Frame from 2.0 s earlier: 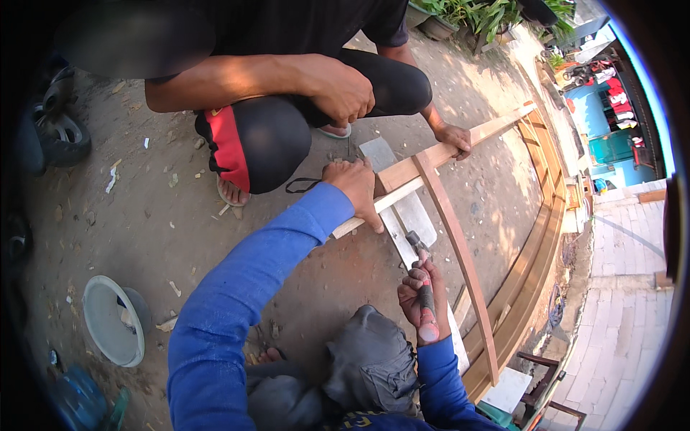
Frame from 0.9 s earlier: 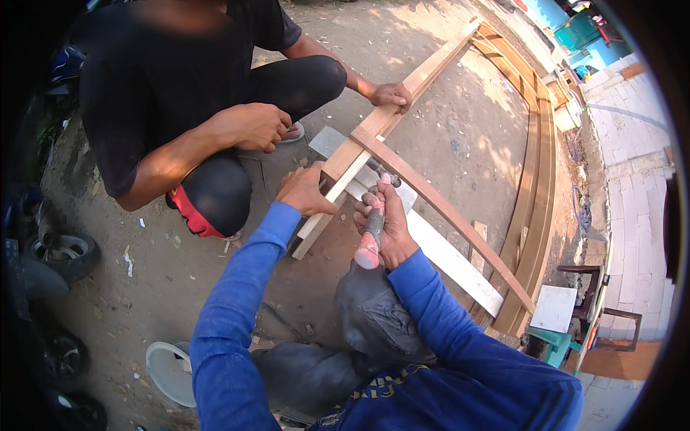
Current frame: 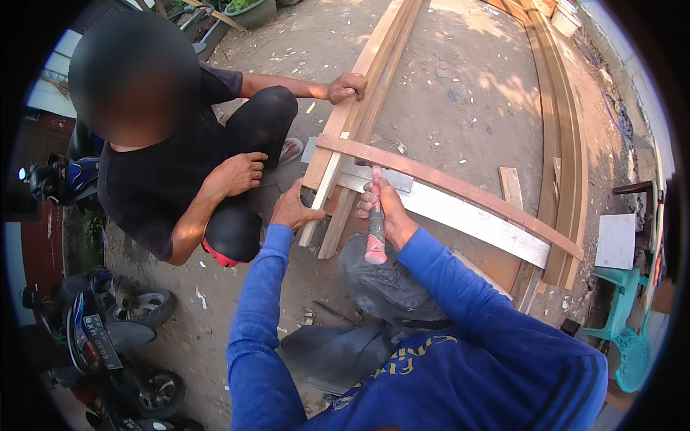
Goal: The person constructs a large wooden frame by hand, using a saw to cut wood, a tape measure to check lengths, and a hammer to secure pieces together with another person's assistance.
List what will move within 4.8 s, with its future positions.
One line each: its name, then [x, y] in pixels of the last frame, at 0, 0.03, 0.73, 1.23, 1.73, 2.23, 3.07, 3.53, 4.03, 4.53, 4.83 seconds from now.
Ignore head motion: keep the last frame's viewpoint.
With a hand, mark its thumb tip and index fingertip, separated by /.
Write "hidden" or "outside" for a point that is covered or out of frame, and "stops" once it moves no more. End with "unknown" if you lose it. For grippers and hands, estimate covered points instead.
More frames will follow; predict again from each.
ball-peen hammer with red and black handle: [376, 209] [380, 203] [335, 210] [415, 221] [412, 155] [388, 140] [408, 235] [389, 238] [412, 242] stops
yellow and black tape measure: hidden hidden hidden hidden hidden hidden hidden [346, 296] [276, 320] [272, 339] [271, 337]
left hand: [320, 208]/[305, 177] [319, 209]/[305, 178] [320, 213]/[306, 180] [319, 210]/[305, 177] [326, 199]/[289, 175] [322, 192]/[292, 177] [318, 190]/[280, 184] [364, 275]/[341, 266] [286, 294]/[269, 287] [274, 313]/[275, 319] [273, 312]/[275, 321]
right hand: [385, 174]/[381, 185] [387, 172]/[383, 182] [357, 180]/[352, 191] [398, 197]/[396, 208] [409, 138]/[400, 136] [385, 118]/[375, 116] [427, 236]/[408, 220] [378, 257]/[370, 246] [318, 208]/[314, 205] [312, 187]/[309, 182] [313, 182]/[310, 177]

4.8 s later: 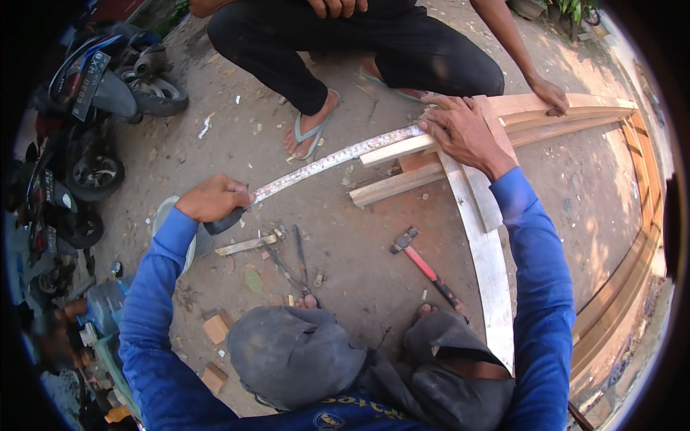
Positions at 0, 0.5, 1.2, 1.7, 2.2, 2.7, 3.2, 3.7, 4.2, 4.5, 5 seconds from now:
yellow and black tape measure: [222, 219] [223, 229] [220, 225] [226, 255] [375, 215] [268, 243] [403, 234] [390, 243] [376, 252] [368, 257] hidden
left hand: [251, 198]/[242, 208] [256, 208]/[248, 221] [256, 209]/[246, 224] [247, 235]/[241, 246] [402, 206]/[390, 202] [293, 237]/[290, 230] [422, 222]/[408, 224] [261, 296]/[256, 292] [304, 284]/[294, 287] [391, 241]/[376, 249] [308, 271]/[300, 273]
right hand: [429, 126]/[426, 121] [430, 124]/[427, 118] [431, 126]/[430, 124] [443, 138]/[448, 117] [508, 183]/[497, 192] [569, 179]/[561, 182] [497, 189]/[483, 194] [582, 170]/[575, 168] [570, 177]/[564, 175] [565, 165]/[559, 161] [574, 154]/[569, 149]

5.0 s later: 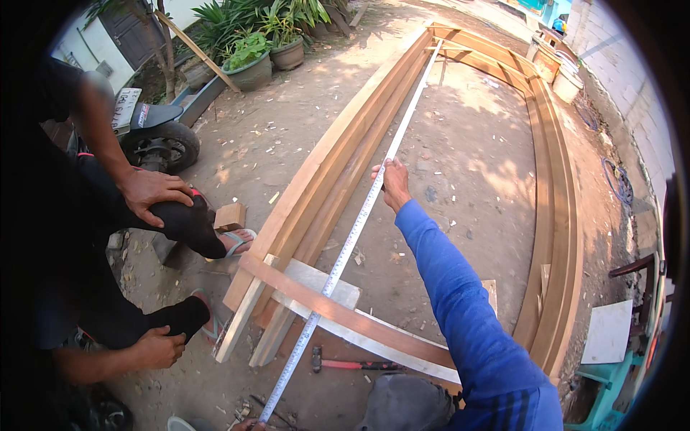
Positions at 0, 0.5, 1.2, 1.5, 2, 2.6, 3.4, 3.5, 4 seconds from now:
yellow and black tape measure: hidden hidden [254, 413] [239, 408] [236, 411] [234, 382] [226, 408] [223, 419] [223, 408]
left hand: [263, 425]/[264, 427] [264, 420]/[267, 427] [251, 396]/[252, 398] [235, 388]/[237, 392] [229, 385]/[232, 387] [228, 371]/[231, 376] [219, 382]/[222, 391] [217, 393]/[222, 402] [220, 375]/[225, 383]
right hand: [387, 160]/[380, 161] [391, 128]/[385, 128] [381, 122]/[377, 122] [367, 119]/[362, 117] [373, 109]/[368, 110] [383, 105]/[382, 102] [368, 120]/[365, 121] [353, 122]/[351, 121] [382, 119]/[379, 118]

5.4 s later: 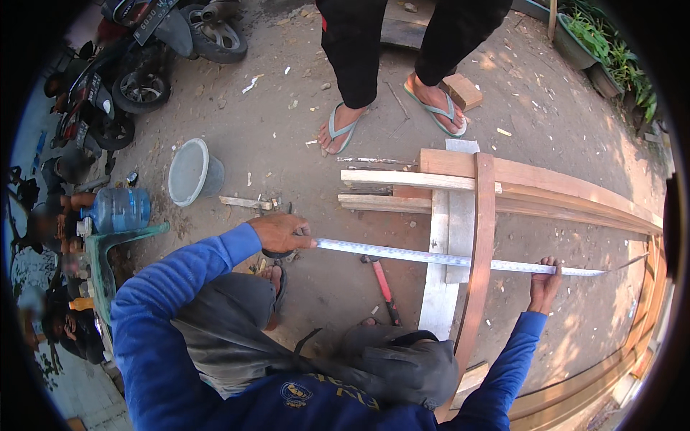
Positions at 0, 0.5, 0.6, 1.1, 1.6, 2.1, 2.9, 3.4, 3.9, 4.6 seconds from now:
ball-peen hammer with red and black handle: [384, 288] [384, 288] [384, 288] [384, 288] [412, 290] [415, 319] [405, 324] [384, 317] [377, 319] [383, 317]
yellow and black tape measure: [278, 248] [292, 249] [294, 248] [253, 242] [228, 237] stops
left hand: [309, 246]/[299, 237] [328, 253]/[317, 241] [332, 255]/[320, 239] [282, 257]/[270, 229] [216, 219]/[212, 211] [204, 182]/[210, 174] [206, 184]/[209, 179] [205, 182]/[203, 180] [208, 186]/[208, 183] [186, 169]/[186, 172]
right hand: [556, 262]/[552, 258] [494, 274]/[488, 274] [489, 276]/[481, 278] [473, 318]/[461, 321] [419, 318]/[434, 307] [427, 340]/[443, 332] [413, 352]/[426, 348] [385, 351]/[397, 349] [372, 344]/[384, 343] [375, 335]/[385, 331]

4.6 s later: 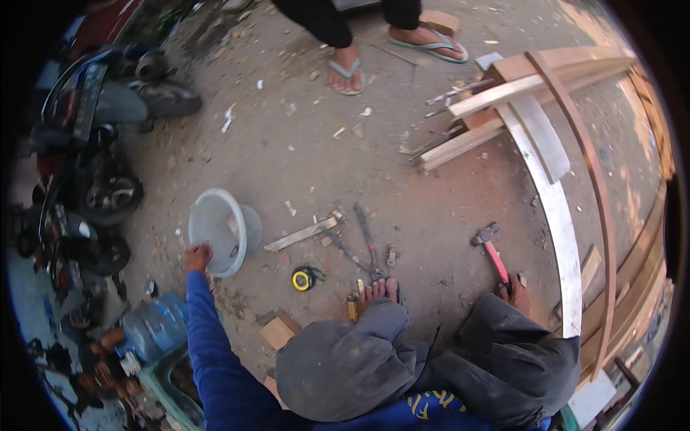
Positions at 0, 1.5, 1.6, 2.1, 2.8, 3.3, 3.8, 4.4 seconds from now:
ball-peen hammer with red and black handle: [499, 264] [483, 265] [478, 262] [500, 259] [513, 229] [514, 210] [512, 197] [493, 241]
small metal nail: hidden [399, 215] [444, 198] [505, 150] [518, 119] [517, 109] [519, 112] [343, 179]
left hand: [205, 238]/[207, 241] [399, 221]/[405, 210] [443, 204]/[446, 199] [508, 146]/[500, 145] [518, 120]/[517, 118] [514, 107]/[517, 108] [515, 105]/[517, 107] [337, 178]/[343, 182]
right hand: [501, 286]/[506, 276] [488, 283]/[492, 279] [484, 282]/[485, 278] [515, 282]/[515, 271] [512, 235]/[502, 237] [528, 209]/[506, 207] [531, 197]/[507, 192] [494, 239]/[484, 245]

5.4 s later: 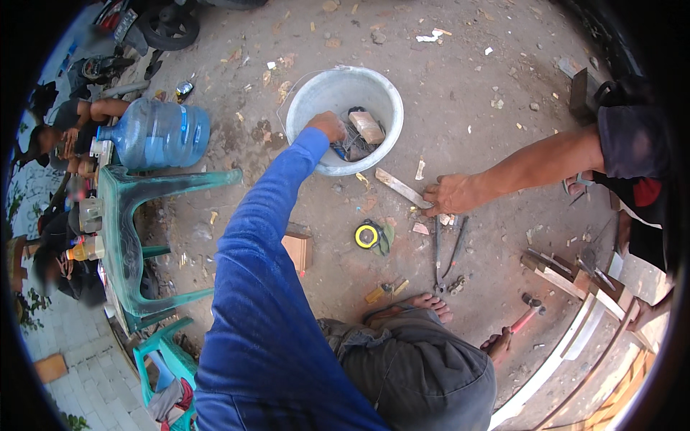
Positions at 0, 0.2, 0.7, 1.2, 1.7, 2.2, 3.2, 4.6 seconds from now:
ball-peen hammer with red and black handle: [515, 325] [517, 326] [511, 325] [498, 336] [504, 332] [541, 345] [555, 344] [548, 366]
small metal nail: hidden hidden hidden [403, 122] [565, 314] [608, 308] [605, 304] hidden
left hand: [349, 138]/[341, 130] [358, 141]/[349, 130] [364, 140]/[354, 128] [397, 124]/[395, 121] [568, 315]/[567, 309] [608, 312]/[605, 305] [607, 309]/[606, 299] [588, 282]/[598, 254]
right hand: [509, 330]/[503, 328] [509, 328]/[502, 328] [504, 326]/[495, 330] [497, 329]/[489, 327] [508, 331]/[498, 324] [544, 346]/[536, 334] [557, 345]/[552, 329] [553, 365]/[560, 347]

